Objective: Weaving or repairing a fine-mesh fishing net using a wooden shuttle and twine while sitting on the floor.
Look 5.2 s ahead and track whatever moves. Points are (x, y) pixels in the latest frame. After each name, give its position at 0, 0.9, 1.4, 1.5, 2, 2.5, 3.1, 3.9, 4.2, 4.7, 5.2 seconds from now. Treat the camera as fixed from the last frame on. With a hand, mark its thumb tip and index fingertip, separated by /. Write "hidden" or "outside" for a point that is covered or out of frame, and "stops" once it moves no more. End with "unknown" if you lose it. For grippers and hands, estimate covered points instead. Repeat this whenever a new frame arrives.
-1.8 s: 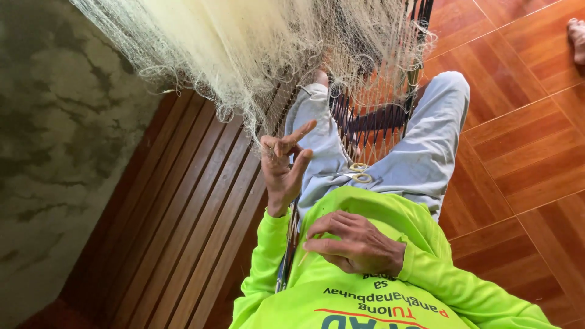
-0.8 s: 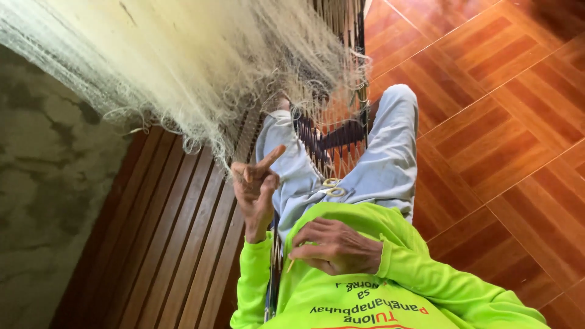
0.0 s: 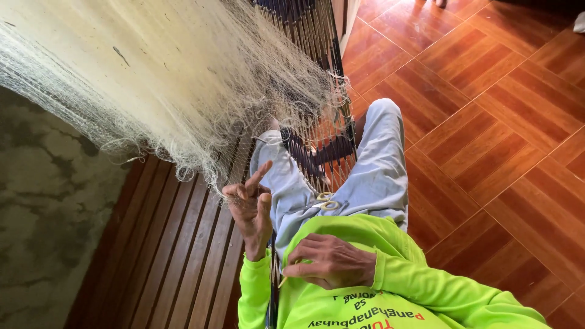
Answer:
wooden netting shuttle: (284, 279) (254, 260) (237, 250) stops
scissors with pale yellow handles: (323, 202) (323, 202) (323, 202) (323, 202) (320, 200) (318, 202) (318, 202) (291, 228) (286, 224) (279, 222) (274, 224)
white fine-mesh fishing net: (165, 73) (168, 72) (171, 110) (177, 116) (179, 120) (186, 118) (186, 118) (188, 118) (185, 122) (187, 127) (189, 127)
left hand: (268, 194)/(243, 200) (282, 204)/(251, 204) (282, 207)/(250, 201) (280, 209)/(249, 200) (256, 218)/(242, 203) (239, 212)/(238, 202) (232, 210)/(235, 200) (233, 207)/(237, 199) (233, 207)/(238, 199) (235, 204)/(236, 198) (239, 203)/(241, 199)
right hand: (298, 275)/(287, 273) (301, 268)/(289, 264) (321, 216)/(315, 210) (319, 214)/(314, 209) (322, 207)/(314, 203) (326, 210)/(318, 198) (326, 204)/(313, 195) (317, 238)/(296, 222) (313, 233)/(292, 218) (311, 232)/(294, 215) (307, 233)/(294, 216)

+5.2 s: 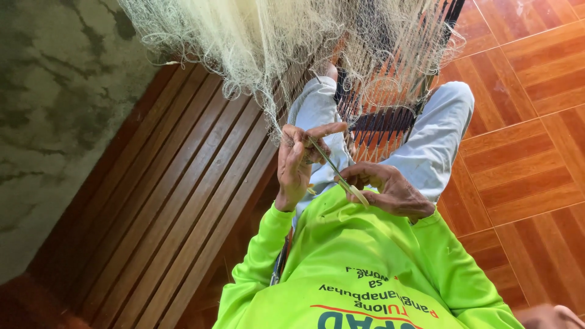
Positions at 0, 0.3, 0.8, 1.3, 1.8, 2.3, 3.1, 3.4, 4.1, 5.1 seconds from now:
wooden netting shuttle: (311, 191) (311, 191) (311, 191) (348, 157) (386, 123) (388, 102) (425, 106) (420, 109) (422, 122) (404, 119)
scissors with pale yellow handles: (340, 177) (346, 181) (367, 175) (391, 173) stops
white fine-mesh fishing net: (279, 39) (280, 38) (274, 28) (278, 13) (282, 27) (279, 26) (279, 30) (278, 40) (291, 51) (287, 42)
left hand: (299, 143)/(301, 140) (296, 141)/(299, 139) (272, 134)/(274, 139) (283, 133)/(285, 137) (284, 134)/(289, 134) (287, 131)/(294, 132) (273, 132)/(284, 130) (272, 129)/(281, 124) (283, 127)/(291, 125) (283, 125)/(282, 134)
right hand: (352, 199)/(341, 178) (358, 199)/(345, 179) (369, 184)/(365, 171) (292, 197)/(295, 175) (359, 137)/(340, 126) (329, 130)/(321, 122) (368, 107)/(358, 111) (362, 104)/(352, 107) (363, 110)/(351, 113) (351, 112)/(342, 114)

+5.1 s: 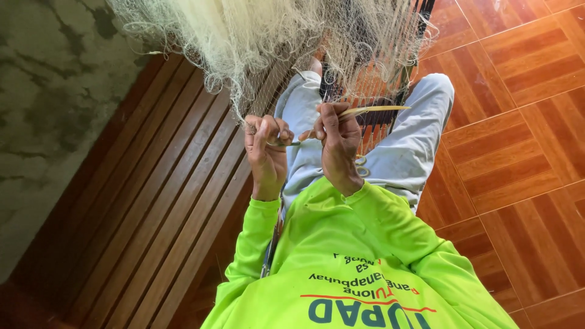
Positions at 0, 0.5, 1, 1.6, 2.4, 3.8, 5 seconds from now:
wooden netting shuttle: (366, 110) (374, 107) (380, 104) (377, 106) (365, 100) (403, 156) (331, 154)
small dark green mesh gauge stick: (292, 144) (295, 142) (297, 143) (299, 144) (297, 150) (293, 152) (298, 156)
left hand: (261, 122)/(260, 130) (261, 122)/(261, 130) (240, 128)/(246, 123) (267, 122)/(273, 127) (263, 120)/(271, 136) (257, 128)/(266, 140) (262, 131)/(271, 141)
right hand: (328, 107)/(319, 109) (333, 104)/(324, 105) (340, 98)/(330, 98) (337, 100)/(328, 103) (322, 106)/(314, 108) (377, 159)/(372, 155) (342, 164)/(331, 150)

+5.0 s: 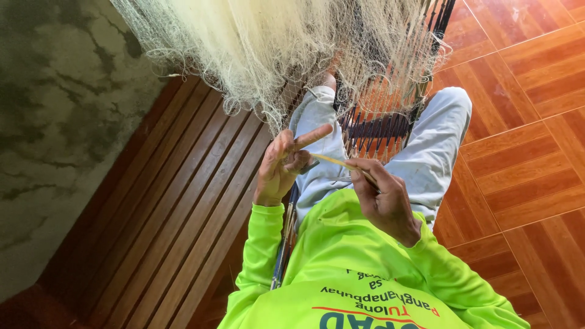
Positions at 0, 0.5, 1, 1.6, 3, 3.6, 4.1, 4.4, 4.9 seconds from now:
wooden netting shuttle: (342, 164) (343, 161) (346, 165) (345, 163) (348, 145) (337, 145) (322, 150) (326, 153) (334, 150)
white fine-mesh fishing net: (271, 44) (271, 43) (272, 41) (270, 41) (270, 45) (269, 43) (268, 40) (263, 34) (266, 18)
small dark green mesh gauge stick: (310, 165) (310, 168) (310, 166) (312, 167) (311, 168) (316, 165) (322, 157) hidden hidden
left hand: (275, 141)/(284, 151) (277, 141)/(284, 154) (276, 144)/(284, 156) (279, 144)/(285, 156) (282, 143)/(288, 155) (290, 136)/(296, 147) (284, 137)/(297, 119) (273, 146)/(280, 132) (322, 155)/(332, 152)
right hand: (353, 173)/(342, 160) (354, 171)/(343, 157) (364, 176)/(354, 165) (358, 174)/(349, 163) (361, 151)/(351, 140) (352, 153)/(340, 143) (344, 149)/(337, 152) (344, 149)/(346, 152) (335, 151)/(338, 156)

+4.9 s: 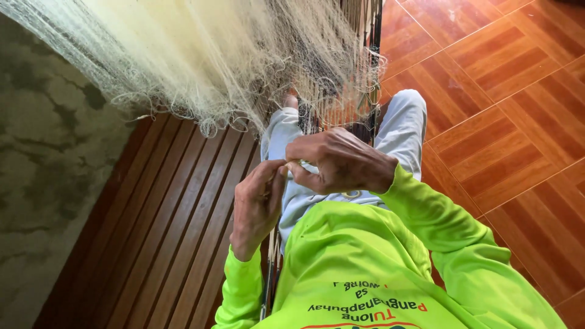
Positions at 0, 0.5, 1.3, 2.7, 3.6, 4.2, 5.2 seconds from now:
wooden netting shuttle: (292, 164) (297, 154) (258, 155) (258, 161) (267, 161) (262, 179) (269, 195)
white fine-mesh fishing net: (201, 53) (214, 46) (207, 80) (212, 82) (212, 89) (206, 81) (206, 81)
left hand: (283, 170)/(292, 166) (282, 163)/(291, 157) (249, 158)/(267, 155) (250, 162)/(268, 157) (259, 164)/(275, 158) (264, 174)/(266, 169) (277, 172)/(277, 168)
right hand: (293, 165)/(298, 169) (292, 157)/(292, 158) (307, 144)/(295, 133) (294, 154)/(292, 150) (292, 158)/(287, 156) (295, 158)/(292, 158) (287, 172)/(285, 172)

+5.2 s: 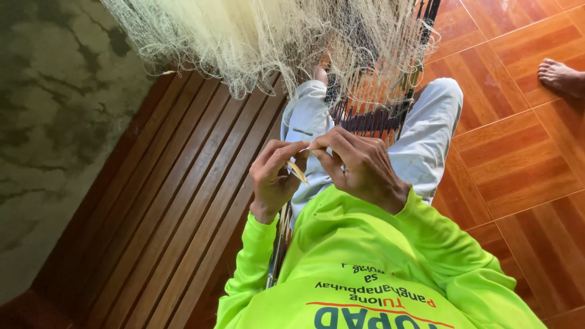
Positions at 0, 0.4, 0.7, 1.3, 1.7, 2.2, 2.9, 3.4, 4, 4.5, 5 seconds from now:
wooden netting shuttle: (296, 170) (299, 172) (298, 174) (293, 171) (288, 175) (273, 174) (272, 176) (272, 173) (270, 178) (280, 190) (278, 173)
left hand: (308, 148)/(310, 144) (309, 147)/(309, 144) (309, 149)/(311, 146) (309, 146)/(309, 145) (306, 148)/(304, 155) (292, 151)/(299, 152) (293, 152)/(298, 152) (293, 152)/(300, 154) (289, 155)/(298, 157) (287, 160)/(289, 158) (293, 151)/(298, 154)
right hand: (318, 149)/(317, 149) (313, 143)/(317, 146) (318, 146)/(326, 150) (317, 145)/(323, 146) (298, 146)/(304, 146) (307, 135)/(292, 115) (305, 140)/(299, 146) (308, 141)/(303, 144) (307, 144)/(299, 144) (287, 157)/(287, 156) (304, 151)/(291, 140)

